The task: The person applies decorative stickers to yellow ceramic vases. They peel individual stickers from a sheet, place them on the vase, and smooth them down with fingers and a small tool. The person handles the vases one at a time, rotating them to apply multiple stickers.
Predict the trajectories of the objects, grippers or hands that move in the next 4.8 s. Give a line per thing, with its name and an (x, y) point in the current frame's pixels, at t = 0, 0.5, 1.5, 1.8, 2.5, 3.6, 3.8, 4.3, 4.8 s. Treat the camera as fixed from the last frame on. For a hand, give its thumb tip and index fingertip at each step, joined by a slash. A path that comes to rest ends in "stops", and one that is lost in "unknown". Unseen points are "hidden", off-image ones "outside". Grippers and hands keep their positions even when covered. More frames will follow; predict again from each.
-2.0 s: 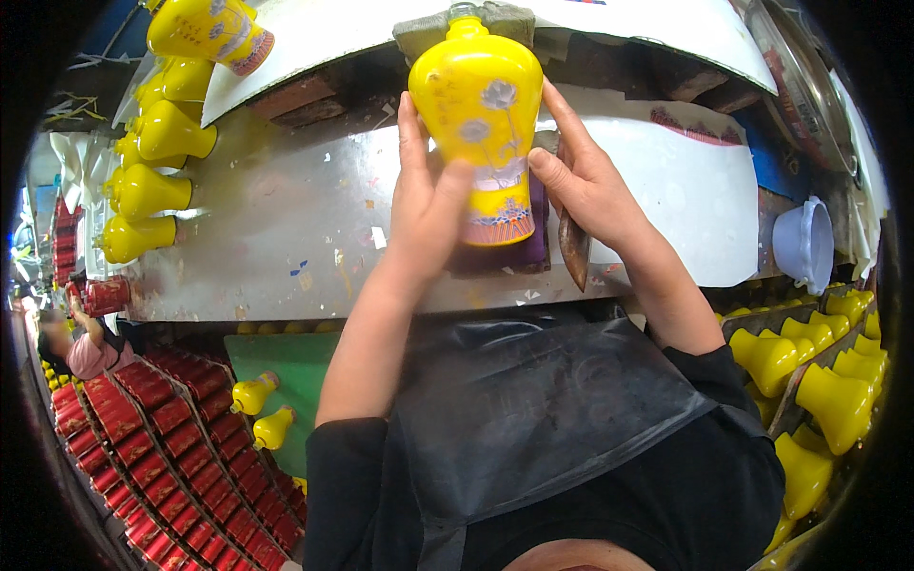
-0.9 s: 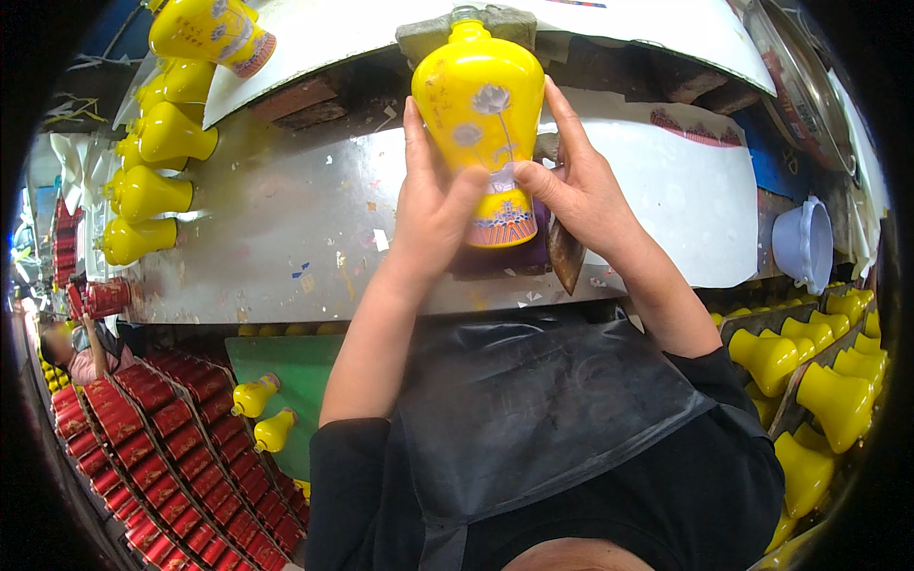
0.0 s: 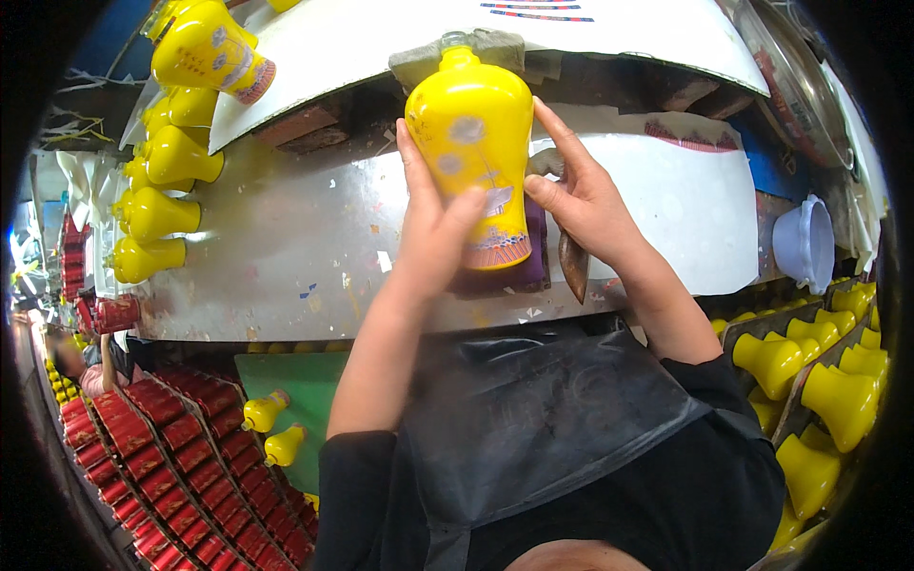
flat brown scraper tool: (573, 257) (565, 247) (572, 214) (555, 137) (579, 198) (581, 224) (556, 260) (556, 256) (560, 218)
left hand: (481, 191)/(399, 126) (495, 196)/(400, 122) (505, 201)/(406, 121) (506, 204)/(406, 122) (480, 185)/(411, 123) (427, 166)/(419, 130) (451, 183)/(428, 133) (463, 186)/(434, 130) (465, 103)/(436, 79)
right hand: (522, 183)/(537, 102) (522, 170)/(540, 91) (531, 114)/(533, 84) (556, 130)/(537, 106) (566, 150)/(556, 131) (527, 143)/(548, 82) (502, 196)/(540, 104) (496, 200)/(539, 100) (504, 147)/(527, 74)

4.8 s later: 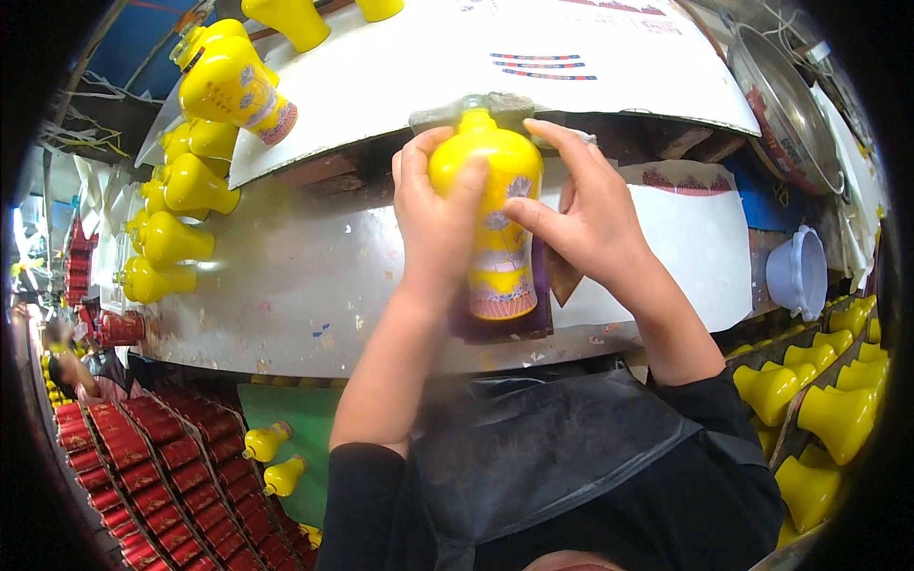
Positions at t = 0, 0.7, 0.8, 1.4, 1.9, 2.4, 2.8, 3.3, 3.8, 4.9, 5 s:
flat brown scraper tool: (563, 271) (558, 255) (548, 249) (564, 282) (571, 292) (575, 194) (529, 219) (502, 309) (549, 309) (580, 287) (579, 287)
left hand: (478, 163)/(451, 136) (435, 156)/(452, 137) (436, 157)/(450, 136) (483, 228)/(423, 184) (507, 242)/(425, 183) (506, 244)/(424, 184) (431, 215)/(467, 171) (450, 231)/(415, 184) (462, 238)/(431, 192) (521, 304)/(468, 226) (521, 302)/(464, 225)
right hand: (513, 205)/(535, 134) (494, 185)/(512, 133) (493, 170)/(513, 129) (520, 217)/(532, 133) (520, 242)/(534, 150) (576, 161)/(555, 167) (549, 237)/(552, 229) (535, 300)/(527, 295) (509, 253)/(537, 180) (541, 220)/(526, 201) (546, 215)/(528, 201)

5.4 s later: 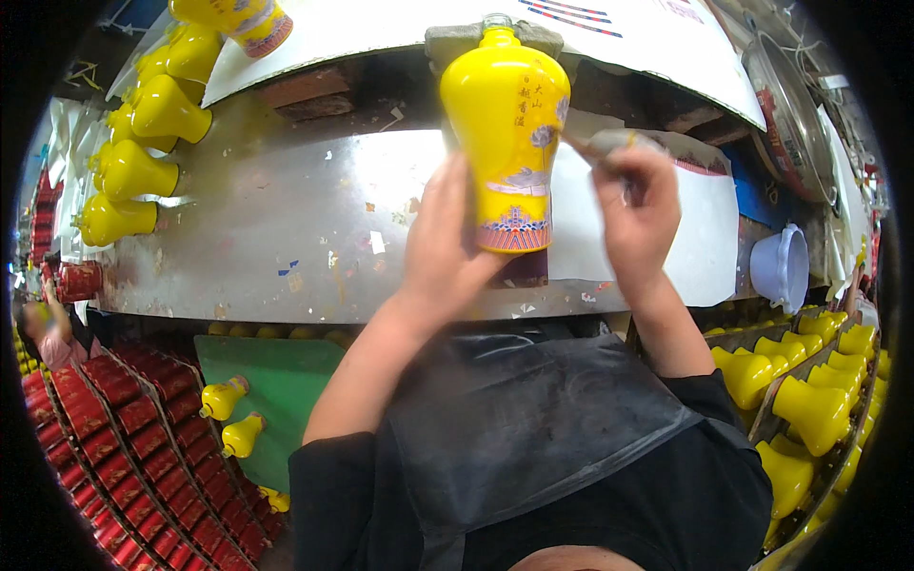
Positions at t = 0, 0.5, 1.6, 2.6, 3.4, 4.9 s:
yellow ceramic vase with flower decal: (508, 131) (500, 133) (495, 136) (508, 140) (509, 132) (489, 140)
flat brown scraper tool: (588, 153) (511, 243) (561, 268) (511, 37) (528, 50) (567, 130)
left hand: (509, 239)/(461, 154) (524, 240)/(445, 128) (501, 166)/(434, 102) (527, 124)/(463, 75) (496, 103)/(460, 61) (493, 185)/(445, 131)
right hand: (594, 171)/(605, 152) (555, 236)/(539, 213) (528, 198)/(544, 133) (520, 36)/(501, 5) (542, 73)/(525, 39) (561, 149)/(577, 130)

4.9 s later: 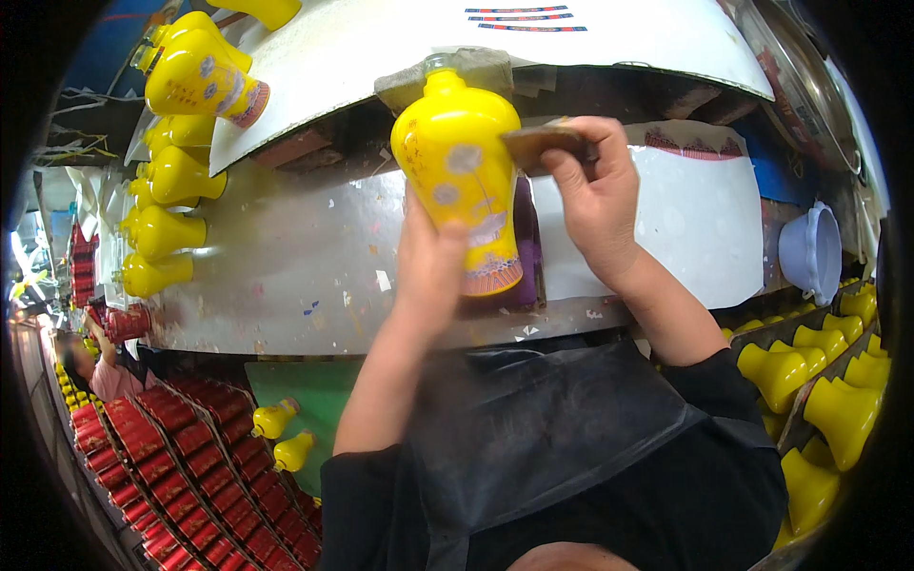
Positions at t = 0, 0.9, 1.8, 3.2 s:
flat brown scraper tool: (543, 148) (475, 276) (455, 269) (492, 79)
left hand: (467, 224)/(427, 168) (502, 277)/(430, 191) (424, 222)/(421, 175) (483, 131)/(423, 86)
right hand: (540, 169)/(552, 147) (520, 263)/(498, 261) (497, 291)/(465, 273) (490, 74)/(488, 49)

